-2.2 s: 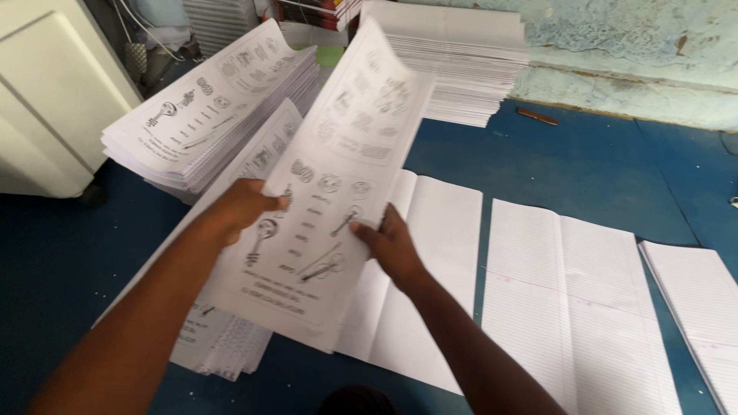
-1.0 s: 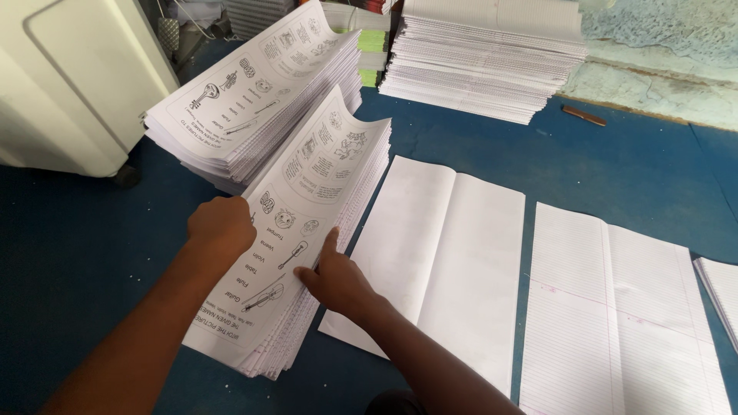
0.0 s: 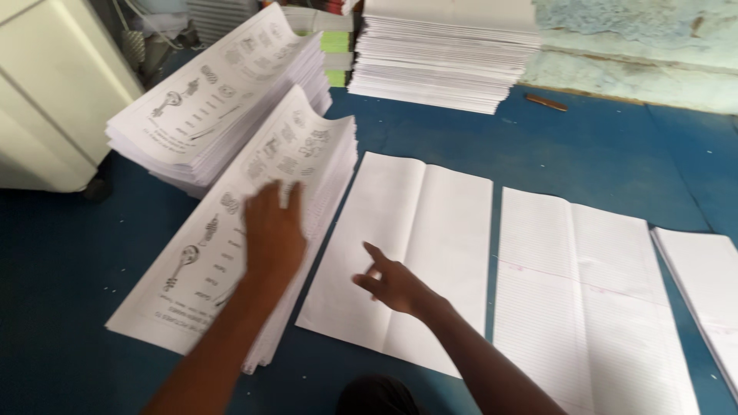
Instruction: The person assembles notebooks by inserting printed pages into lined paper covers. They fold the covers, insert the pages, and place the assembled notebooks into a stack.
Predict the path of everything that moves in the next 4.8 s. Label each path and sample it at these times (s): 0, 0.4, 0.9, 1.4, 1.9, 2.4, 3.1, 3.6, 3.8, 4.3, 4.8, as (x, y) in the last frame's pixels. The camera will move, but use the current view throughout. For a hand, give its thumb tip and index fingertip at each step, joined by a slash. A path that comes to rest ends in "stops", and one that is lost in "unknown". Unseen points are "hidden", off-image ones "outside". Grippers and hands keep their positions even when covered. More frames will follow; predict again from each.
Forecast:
wide creased lined sheets: (580, 294) (580, 294) (580, 294) (582, 288) (589, 291) (584, 289) (588, 292) (582, 292) (581, 293) (576, 298) (548, 297)
narrow folded bundle of lined pages: (709, 300) (709, 300) (709, 300) (709, 300) (709, 300) (709, 300) (709, 300) (709, 300) (709, 300) outside outside
left hand: (292, 220)/(295, 182) (430, 271)/(428, 257) (451, 334)/(449, 316) (464, 328)/(461, 326) (473, 326)/(473, 319) (468, 330)/(468, 322) (449, 317)/(441, 305) (453, 311)/(448, 330) (446, 323)/(437, 341) (419, 331)/(409, 351) (391, 334)/(387, 351)
right hand: (355, 279)/(369, 243) (454, 306)/(455, 296) (506, 365)/(504, 358) (494, 357)/(496, 353) (482, 333)/(479, 337) (491, 337)/(492, 343) (500, 331)/(497, 342) (517, 325)/(517, 327) (575, 326)/(579, 326) (721, 411)/outside outside

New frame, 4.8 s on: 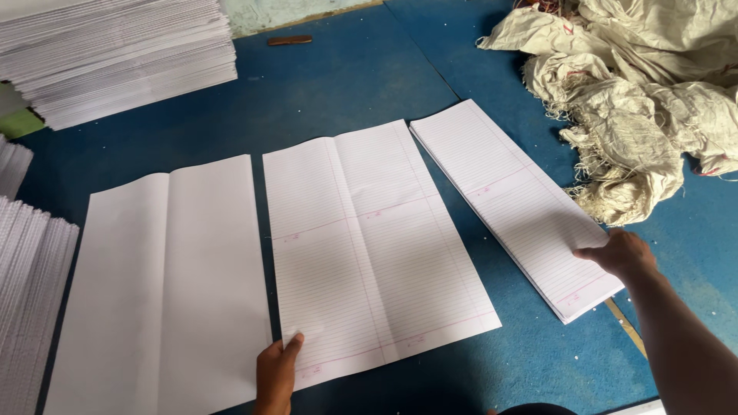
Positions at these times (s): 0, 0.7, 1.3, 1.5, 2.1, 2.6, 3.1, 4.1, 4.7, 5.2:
wide creased lined sheets: (362, 239) (367, 227) (376, 218) (375, 219) (375, 224) (374, 227) (367, 229) (361, 230) (368, 219) (419, 212)
narrow folded bundle of lined pages: (510, 198) (528, 178) (443, 176) (442, 190) (440, 204) (437, 210) (435, 208) (421, 217) (425, 215) hidden
left hand: (300, 334)/(308, 349) (310, 317)/(317, 333) (329, 299)/(336, 312) (331, 299)/(339, 313) (330, 307)/(338, 317) (328, 310)/(332, 331) (328, 309)/(336, 326) (332, 307)/(337, 318) (386, 270)/(400, 268) (430, 270)/(436, 282)
right hand: (565, 254)/(596, 247) (585, 185)/(590, 188) (483, 220)/(488, 222) (458, 248)/(464, 253) (461, 255)/(504, 240) (477, 241)/(492, 238) (473, 235)/(477, 224) (458, 246)/(469, 225) (453, 245)/(476, 247) (461, 210)/(468, 239)

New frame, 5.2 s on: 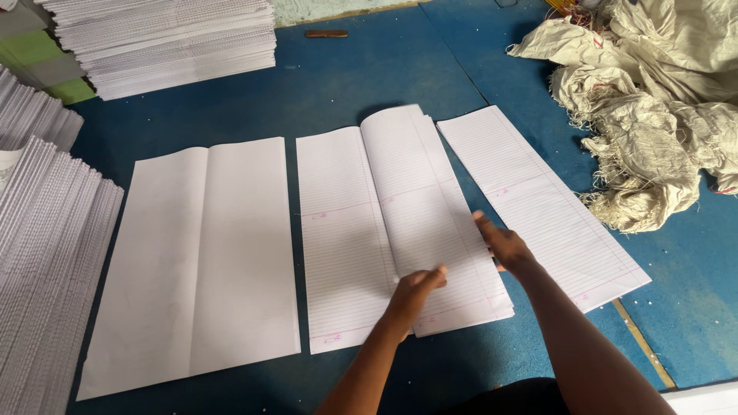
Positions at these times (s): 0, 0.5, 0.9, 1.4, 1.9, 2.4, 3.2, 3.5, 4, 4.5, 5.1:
wide creased lined sheets: (432, 211) (428, 215) (427, 215) (425, 211) (417, 199) (386, 214) (400, 221) (401, 221) (402, 219) (345, 212) (304, 229)
left hand: (441, 268)/(445, 280) (401, 285)/(403, 280) (414, 279)/(415, 283) (415, 282)/(418, 280) (384, 265)/(386, 271) (200, 289)/(199, 297) (186, 322)/(129, 347) (183, 323)/(159, 346) (188, 284)/(188, 291) (164, 276)/(180, 272) (267, 280)/(274, 278)
right hand: (475, 212)/(479, 242) (469, 255)/(484, 255) (471, 261)/(484, 262) (465, 239)/(474, 255) (450, 230)/(454, 223) (420, 251)/(424, 247) (433, 267)/(440, 263) (433, 266)/(443, 261) (434, 261)/(443, 255) (377, 249)/(373, 248) (331, 263)/(333, 258)

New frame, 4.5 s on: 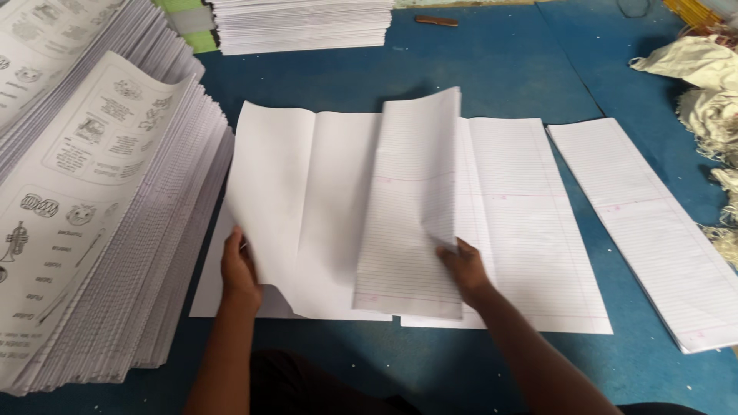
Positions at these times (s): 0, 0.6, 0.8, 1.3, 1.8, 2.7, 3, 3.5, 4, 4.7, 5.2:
wide creased lined sheets: (411, 202) (367, 211) (395, 217) hidden hidden hidden hidden hidden hidden hidden hidden
cover sheet with printed pictures and blank back: (304, 207) (313, 203) (341, 206) (350, 213) (354, 213) (362, 210) (362, 209) (373, 218) (360, 156) (368, 149) (378, 152)
left hand: (239, 226)/(249, 227) (333, 250)/(337, 251) (307, 228)/(333, 244) (308, 247)/(316, 253) (318, 249)/(324, 255) (328, 250)/(339, 258) (328, 255)/(339, 264) (347, 260)/(356, 268) (329, 153)/(334, 148) (332, 174)/(340, 169) (344, 197)/(352, 193)
right hand: (437, 245)/(430, 243) (388, 249)/(389, 244) (390, 255)/(385, 248) (392, 254)/(385, 246) (392, 254)/(388, 250) (428, 209)/(415, 242) (428, 203)/(401, 230) (412, 236)/(410, 226) (425, 205)/(414, 196) (410, 162)/(408, 146) (411, 174)/(408, 161)

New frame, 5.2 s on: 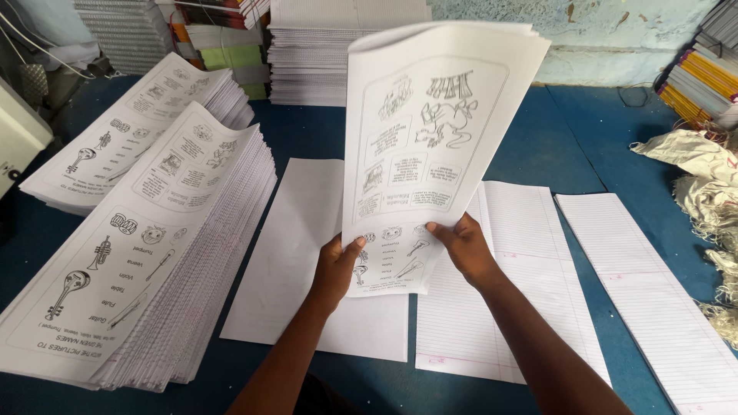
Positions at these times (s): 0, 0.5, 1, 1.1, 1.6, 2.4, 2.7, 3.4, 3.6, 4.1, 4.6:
cover sheet with printed pictures and blank back: (404, 205) (392, 211) (379, 164) (352, 158) (211, 199) (190, 245) (185, 249) (160, 234) stops
left hand: (364, 240)/(370, 237) (357, 263)/(360, 257) (317, 225)/(320, 220) (293, 214)/(297, 210) (149, 228)/(151, 221) (145, 268)/(121, 255) (125, 287)/(111, 281) (265, 235)/(252, 207) (333, 260)/(324, 248) (416, 334)/(415, 334) (431, 336)/(433, 346)
right hand: (428, 225)/(426, 212) (420, 246)/(418, 237) (402, 221)/(401, 205) (382, 214)/(384, 195) (244, 229)/(246, 214) (223, 269)/(256, 224) (222, 272)/(260, 229) (333, 274)/(348, 249) (378, 290)/(386, 272) (440, 341)/(444, 324) (441, 348)/(445, 330)

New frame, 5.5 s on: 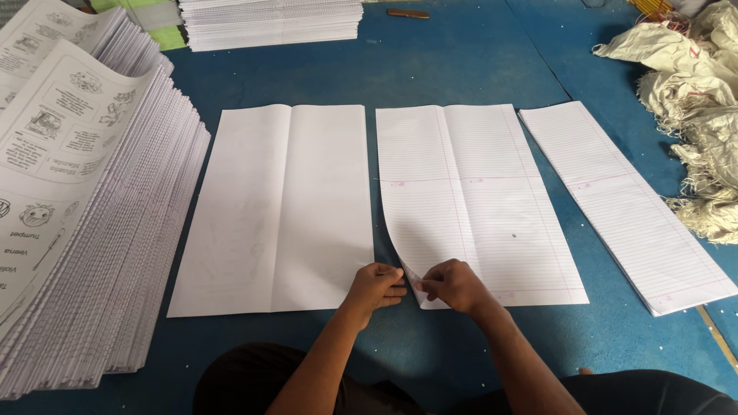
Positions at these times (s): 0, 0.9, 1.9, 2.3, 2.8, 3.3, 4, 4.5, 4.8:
wide creased lined sheets: (464, 197) (462, 196) (465, 198) (468, 198) (473, 198) (500, 192) (501, 190) (502, 194) (495, 197)
narrow folded bundle of lined pages: (609, 196) (609, 196) (609, 196) (609, 196) (609, 196) (618, 198) (618, 207) (615, 148) (538, 182)
left hand: (400, 268)/(397, 272) (409, 275)/(407, 275) (400, 275)/(399, 282) (410, 265)/(382, 250) (398, 272)/(396, 288) (404, 278)/(396, 295) (394, 281)/(392, 299) (403, 275)/(401, 292) (406, 272)/(402, 289)
right hand: (418, 284)/(425, 290) (414, 278)/(421, 282) (413, 267)/(427, 280) (425, 268)/(436, 277) (513, 242)/(523, 246) (670, 264)/(714, 255) (691, 257)/(701, 262) (684, 213)/(685, 216) (568, 263)/(568, 264)

